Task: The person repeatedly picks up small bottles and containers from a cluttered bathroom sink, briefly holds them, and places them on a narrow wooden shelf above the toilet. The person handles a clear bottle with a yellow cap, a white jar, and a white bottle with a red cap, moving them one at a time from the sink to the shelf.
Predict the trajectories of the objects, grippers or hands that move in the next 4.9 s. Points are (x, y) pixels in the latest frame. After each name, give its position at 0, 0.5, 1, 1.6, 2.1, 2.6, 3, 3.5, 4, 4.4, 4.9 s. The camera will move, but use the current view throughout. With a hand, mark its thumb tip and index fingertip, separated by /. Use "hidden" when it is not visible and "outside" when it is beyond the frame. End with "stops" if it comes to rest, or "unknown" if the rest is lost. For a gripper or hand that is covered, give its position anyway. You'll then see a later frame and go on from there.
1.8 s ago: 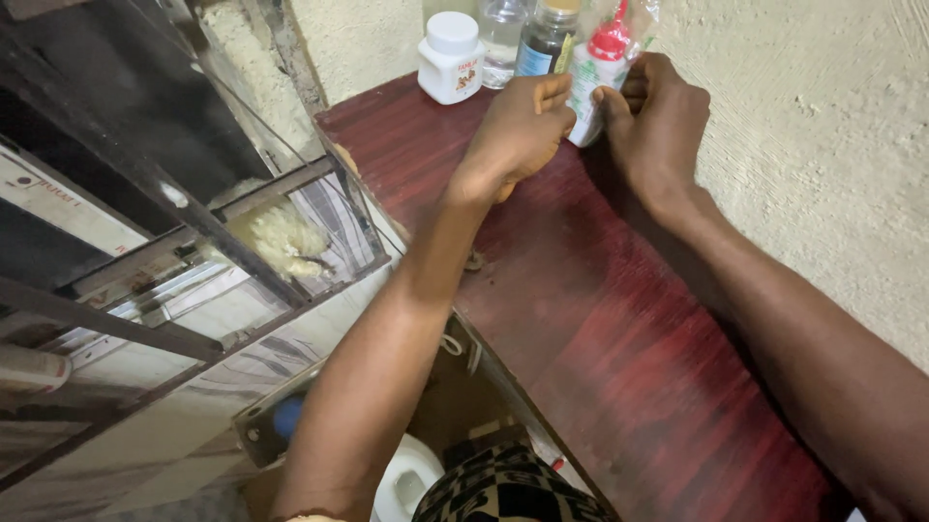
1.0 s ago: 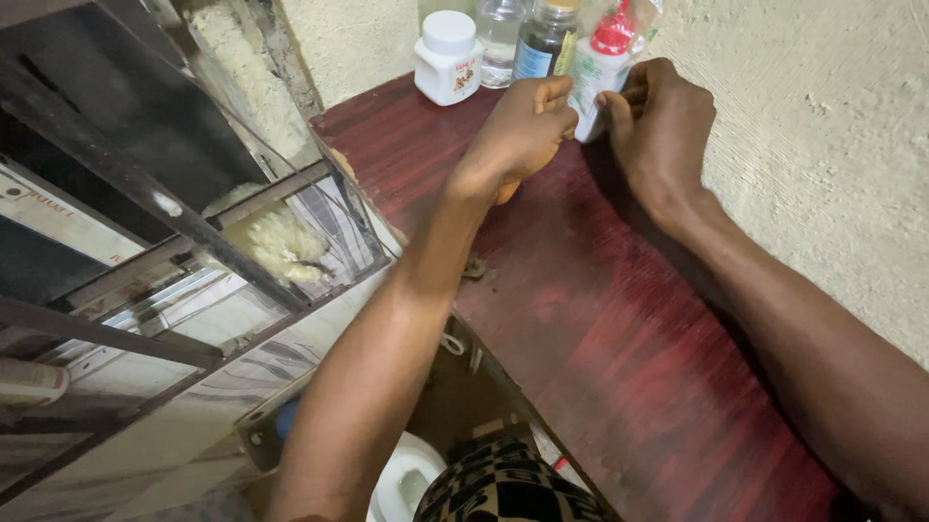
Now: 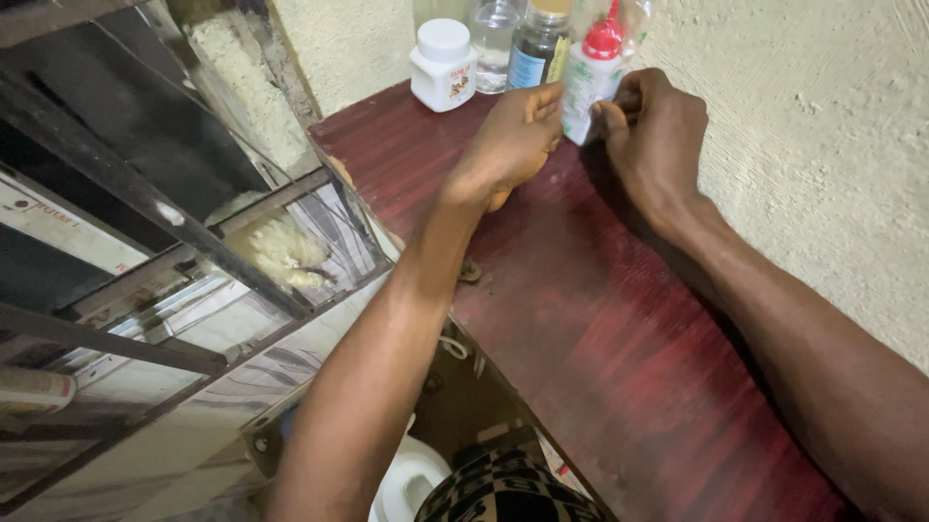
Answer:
left hand: (562, 122)/(566, 83) (564, 126)/(560, 81) (559, 125)/(564, 88) (564, 133)/(564, 77) (558, 129)/(553, 76) (557, 142)/(555, 91) (567, 143)/(568, 97) (592, 180)/(609, 143) (640, 284)/(634, 254) (731, 433)/(704, 336) outside
right hand: (600, 105)/(621, 91) (599, 104)/(621, 88) (595, 100)/(619, 86) (594, 95)/(614, 84) (600, 98)/(628, 78) (598, 108)/(625, 88) (593, 120)/(617, 110) (596, 159)/(611, 142) (658, 304)/(664, 266) outside/(780, 461) outside

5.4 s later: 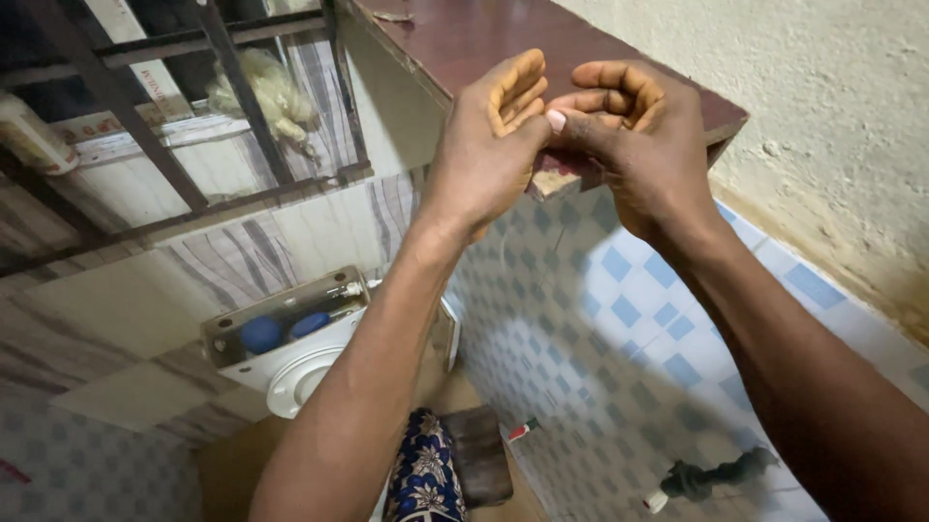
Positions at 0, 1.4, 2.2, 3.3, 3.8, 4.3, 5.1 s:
left hand: (551, 116)/(530, 51) (559, 329)/(529, 228) outside/(511, 521) outside outside outside outside
right hand: (563, 112)/(577, 74) (554, 332)/(593, 258) outside outside outside outside outside

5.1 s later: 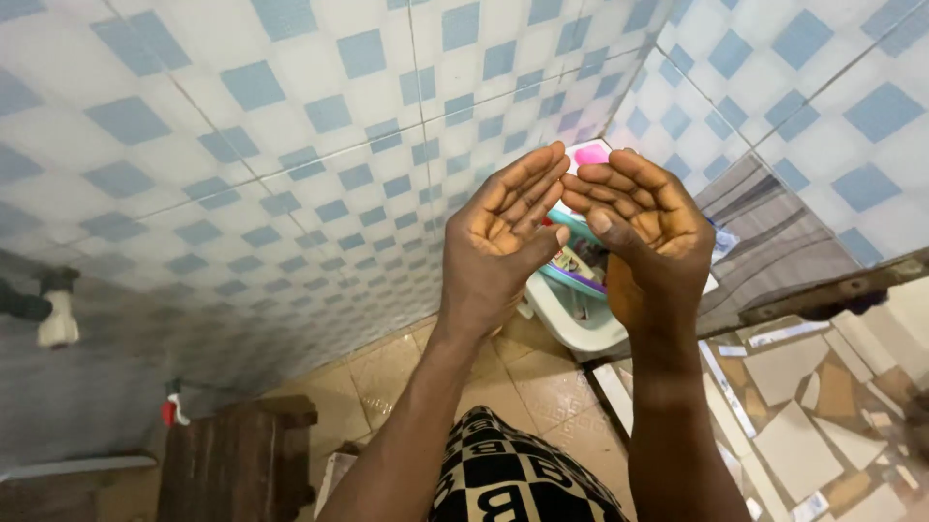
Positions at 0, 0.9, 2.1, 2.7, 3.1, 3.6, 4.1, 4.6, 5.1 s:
left hand: (562, 234)/(544, 149) (464, 252)/(456, 183) (532, 263)/(528, 220) (540, 267)/(535, 236) (562, 271)/(560, 240) (572, 266)/(566, 237) (565, 257)/(563, 230) (566, 254)/(564, 230) (571, 249)/(569, 224)
right hand: (602, 215)/(615, 156) (498, 231)/(509, 191) (558, 249)/(566, 217) (570, 262)/(581, 240) (594, 274)/(605, 256) (597, 273)/(610, 257) (599, 268)/(606, 250) stops

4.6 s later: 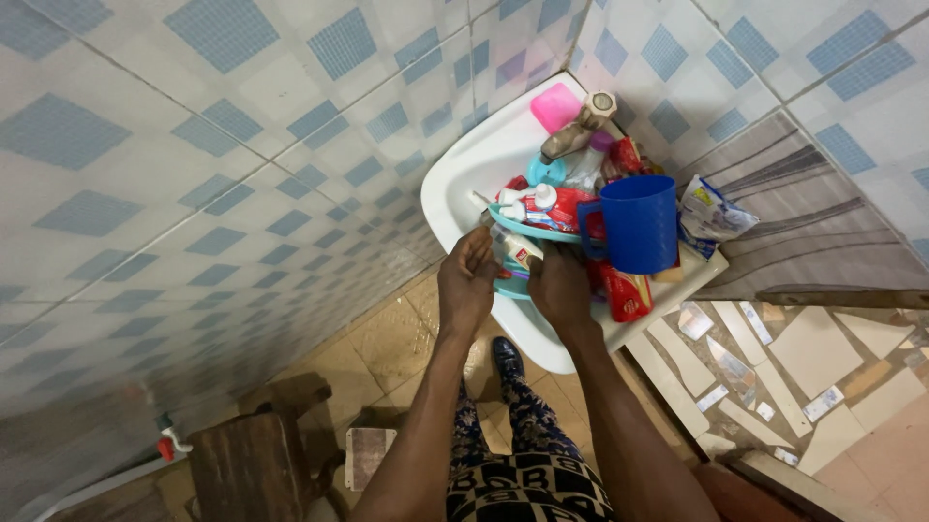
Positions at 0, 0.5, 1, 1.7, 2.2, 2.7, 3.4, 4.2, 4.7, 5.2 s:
clear bottle with purple cap: (588, 162) (588, 162) (588, 162) (588, 162) (588, 162) (558, 197) (563, 203) (558, 182) (552, 165) (543, 187)
left hand: (492, 263)/(482, 228) (498, 250)/(487, 214) (500, 251)/(491, 219) (510, 211)/(499, 175) (518, 202)/(515, 170) (536, 194)/(540, 162) (539, 198)/(545, 168) (529, 193)/(533, 164) (528, 160)/(527, 132) (531, 166)/(525, 125)
right hand: (532, 263)/(537, 236) (537, 256)/(542, 231) (530, 261)/(541, 243) (556, 222)/(555, 191) (608, 180)/(613, 148) (572, 179)/(579, 177) (568, 203)/(573, 185) (579, 148)/(573, 151) (586, 120)/(590, 105) (588, 87)/(584, 86)

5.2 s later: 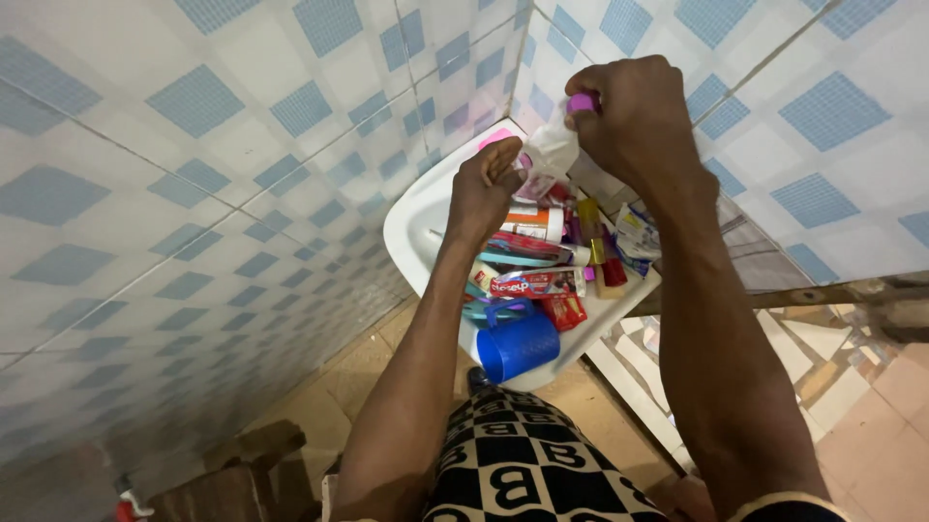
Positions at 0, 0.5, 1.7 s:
clear bottle with purple cap: (547, 157) (529, 174) (407, 264)
left hand: (522, 176)/(516, 140) (537, 211)/(509, 146) (451, 261)/(431, 201)
right hand: (574, 101)/(570, 100) (550, 115)/(549, 84) (415, 187)/(422, 137)

